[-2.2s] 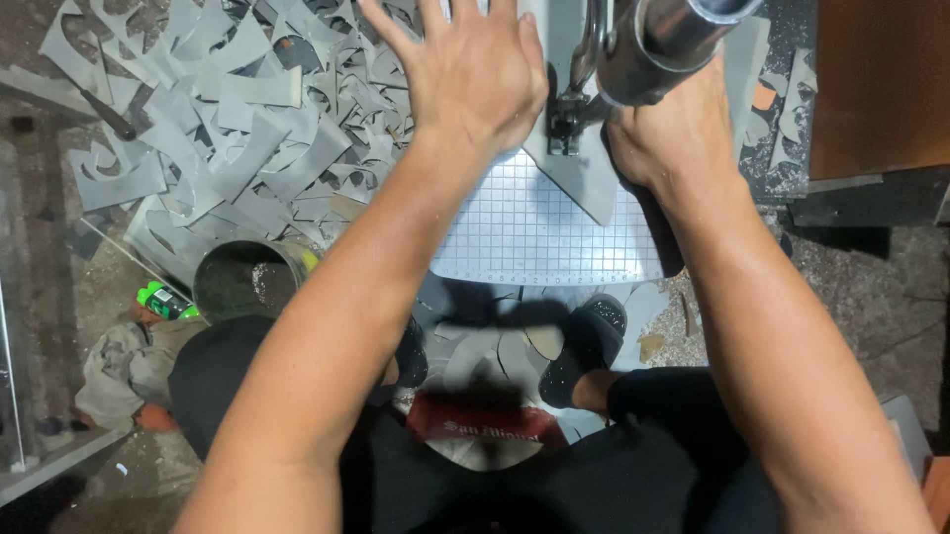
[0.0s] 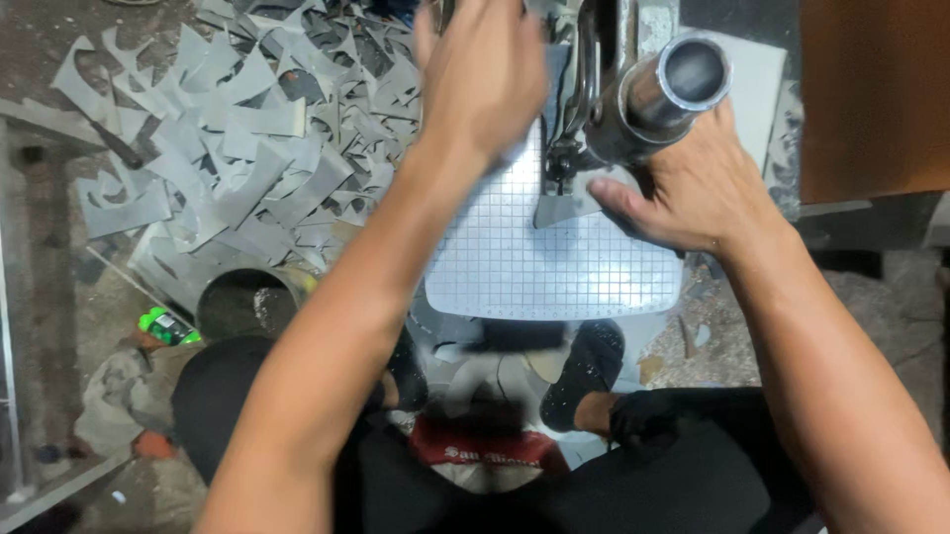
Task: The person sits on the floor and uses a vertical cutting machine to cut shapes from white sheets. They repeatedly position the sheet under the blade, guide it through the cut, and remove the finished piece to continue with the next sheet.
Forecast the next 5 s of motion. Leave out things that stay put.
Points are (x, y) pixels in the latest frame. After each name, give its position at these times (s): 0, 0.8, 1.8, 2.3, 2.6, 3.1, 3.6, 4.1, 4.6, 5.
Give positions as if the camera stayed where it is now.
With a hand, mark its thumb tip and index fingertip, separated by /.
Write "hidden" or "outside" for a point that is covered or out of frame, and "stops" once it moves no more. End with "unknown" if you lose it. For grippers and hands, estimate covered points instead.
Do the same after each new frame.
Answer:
partly cut grey-white sheet: (683, 126) (687, 222) (679, 196) (682, 174) (687, 145) (501, 66) (478, 192) (475, 161) (479, 164) (490, 162)
left hand: (522, 19)/outside (535, 127)/(507, 58) (525, 98)/(523, 72) unknown
right hand: (597, 182)/(607, 140) (602, 190)/(651, 151) (611, 150)/(669, 104) (610, 148)/(651, 84) (612, 136)/(644, 101) (624, 223)/(623, 209) (561, 304)/(565, 279) (592, 278)/(589, 254) (623, 271)/(603, 248) (615, 274)/(593, 251)

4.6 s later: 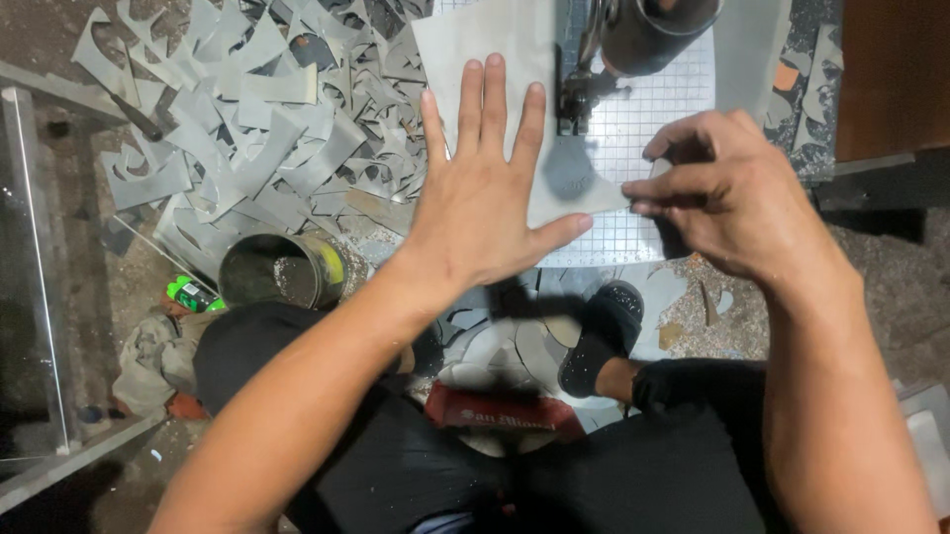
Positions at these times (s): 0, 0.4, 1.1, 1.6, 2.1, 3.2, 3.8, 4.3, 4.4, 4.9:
partly cut grey-white sheet: (502, 104) (513, 102) (515, 95) (520, 81) (514, 66) (471, 69) (462, 76) (461, 73) (460, 72) (462, 61)
left hand: (585, 222)/(528, 85) (568, 210)/(542, 63) (573, 207)/(545, 66) (575, 203)/(552, 53) (579, 184)/(547, 31) (580, 159)/(500, 26) (577, 163)/(526, 33) (579, 149)/(523, 19) (581, 145)/(522, 16) (597, 151)/(518, 0)
right hand: (649, 216)/(628, 190) (640, 219)/(618, 193) (657, 225)/(624, 201) (651, 204)/(621, 182) (639, 181)/(622, 164) (643, 104)/(654, 69) (652, 74)/(656, 44) (659, 66)/(661, 40) (661, 64)/(662, 39) (663, 52)/(662, 30)

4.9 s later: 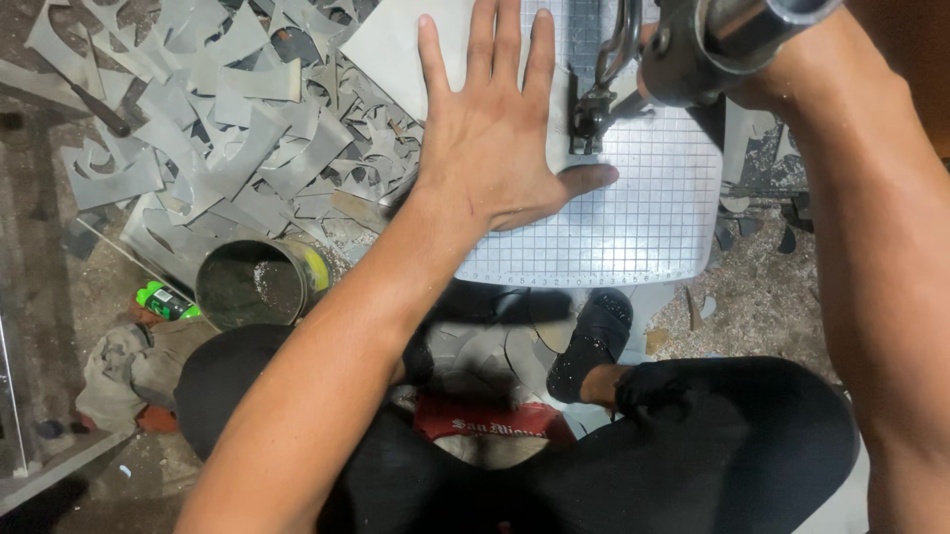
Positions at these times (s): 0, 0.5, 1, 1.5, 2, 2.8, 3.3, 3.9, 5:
partly cut grey-white sheet: (468, 71) (439, 108) (526, 258) (569, 284) (578, 274) (585, 262) (588, 242) (587, 223) (584, 186)
left hand: (611, 176)/(533, 9) (606, 193)/(510, 40) (575, 378)/(560, 236) (574, 348)/(562, 251) (565, 328)/(567, 235) (533, 286)/(553, 217) (534, 269)/(556, 197) (530, 248)/(552, 180) (535, 201)/(556, 120)
right hand: (681, 72)/(682, 49) (715, 69)/(719, 45) (624, 269)/(621, 232) (636, 228)/(642, 200) (637, 215)/(644, 184) (619, 250)/(642, 205) (624, 226)/(641, 183) (619, 210)/(639, 165) (621, 156)/(636, 114)

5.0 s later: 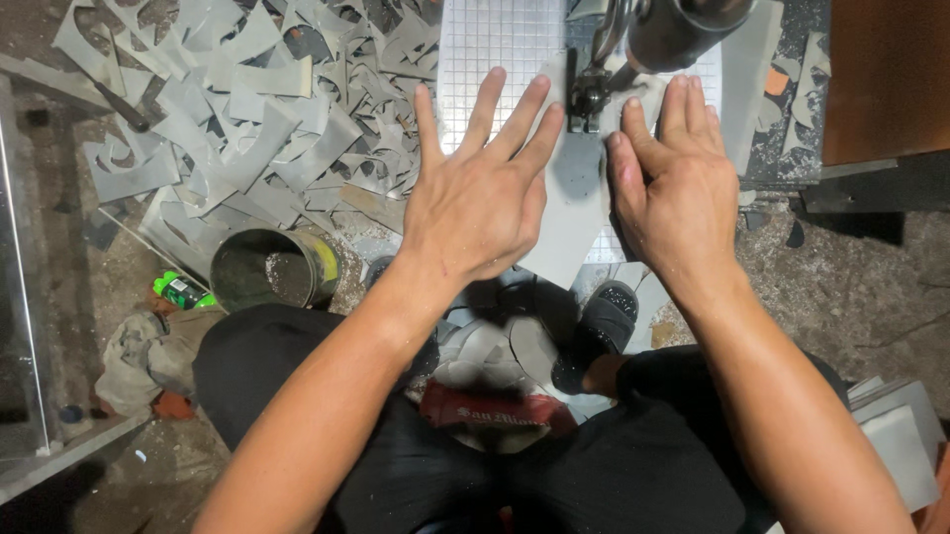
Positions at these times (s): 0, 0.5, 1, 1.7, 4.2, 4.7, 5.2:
partly cut grey-white sheet: (579, 171) (591, 161) (600, 143) (581, 122) (557, 71) (544, 63) (529, 54)
left hand: (532, 184)/(551, 107) (555, 179)/(555, 93) (568, 169)/(550, 86) (550, 141)/(561, 62) (531, 33)/outside (536, 27)/outside (561, 63)/outside
right hand: (615, 142)/(629, 103) (620, 123)/(632, 112) (642, 104)/(631, 66) (620, 135)/(621, 90) unknown

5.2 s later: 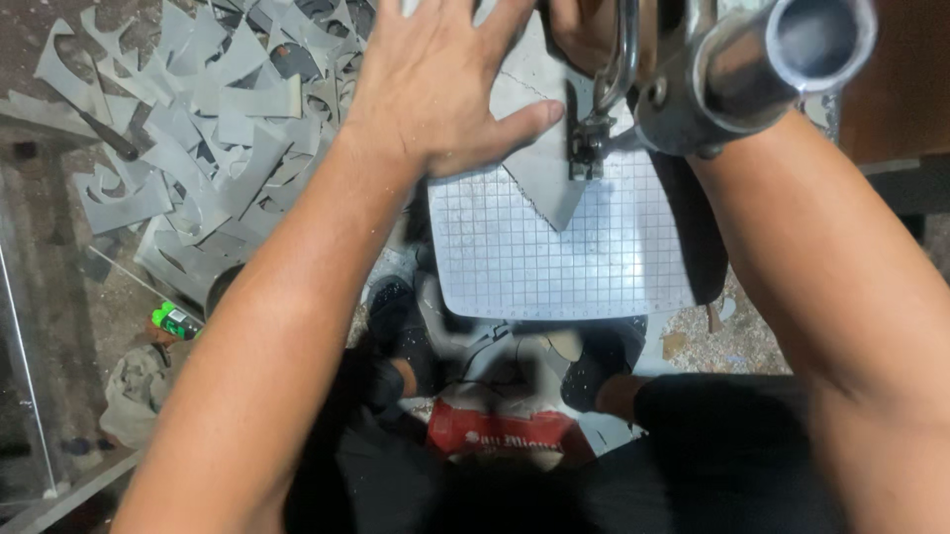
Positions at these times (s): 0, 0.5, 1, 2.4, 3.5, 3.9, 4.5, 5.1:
partly cut grey-white sheet: (512, 89) (477, 108) (458, 132) (458, 219) (458, 179) (454, 157) (364, 120) hidden
full rectangular grey-white sheet: (753, 97) (753, 97) (753, 97) (753, 97) (753, 97) (753, 97) (753, 97) (633, 68)
left hand: (546, 102)/outside (531, 117)/(462, 1) (513, 119)/(418, 2) (549, 249)/(532, 174) (551, 201)/(535, 121) (549, 174)/(530, 91) (321, 76)/(307, 66) (429, 377)/(391, 363)
right hand: (605, 36)/(608, 21) (756, 153)/(768, 133) (736, 222)/(744, 205) (620, 253)/(621, 200) (613, 204)/(616, 151) (612, 194)/(619, 134) outside/(554, 438) (650, 207)/(656, 146)

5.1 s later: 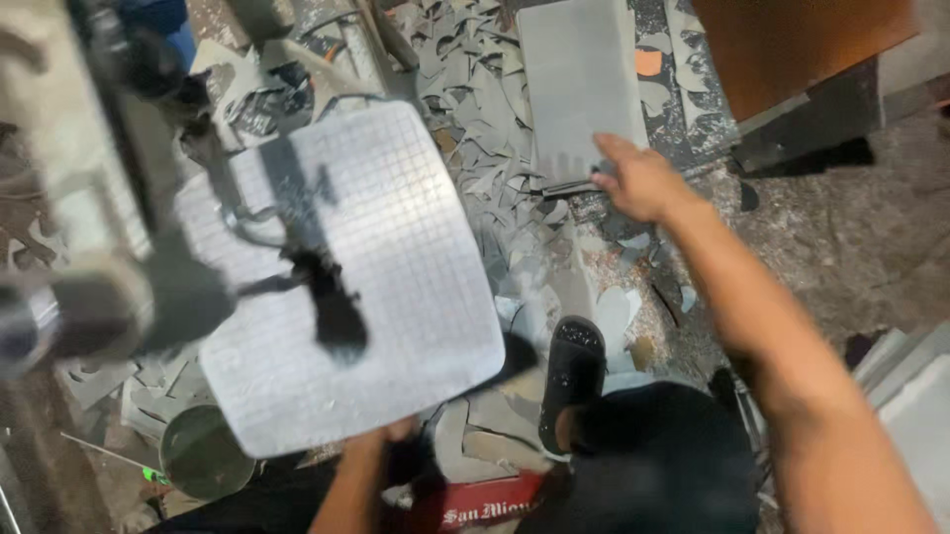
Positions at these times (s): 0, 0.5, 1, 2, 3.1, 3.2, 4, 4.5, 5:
full rectangular grey-white sheet: (582, 86) (600, 118) (837, 132) (446, 284) (400, 195) (394, 175) (394, 128) (392, 123) (383, 110)
left hand: (424, 352)/(390, 345) (500, 376)/(477, 350) (508, 345)/(518, 337) (361, 381)/(363, 351) (294, 222)/(290, 214) (288, 194)/(280, 185) (531, 189)/(519, 105) (528, 180)/(519, 95) (524, 168)/(517, 87)
right hand: (596, 178)/(597, 132) (606, 225)/(650, 231) (849, 222)/(877, 188) (619, 256)/(597, 210) (556, 245)/(562, 200) (547, 241)/(556, 198) (549, 235)/(599, 146) (548, 225)/(597, 144) (544, 220)/(595, 148)

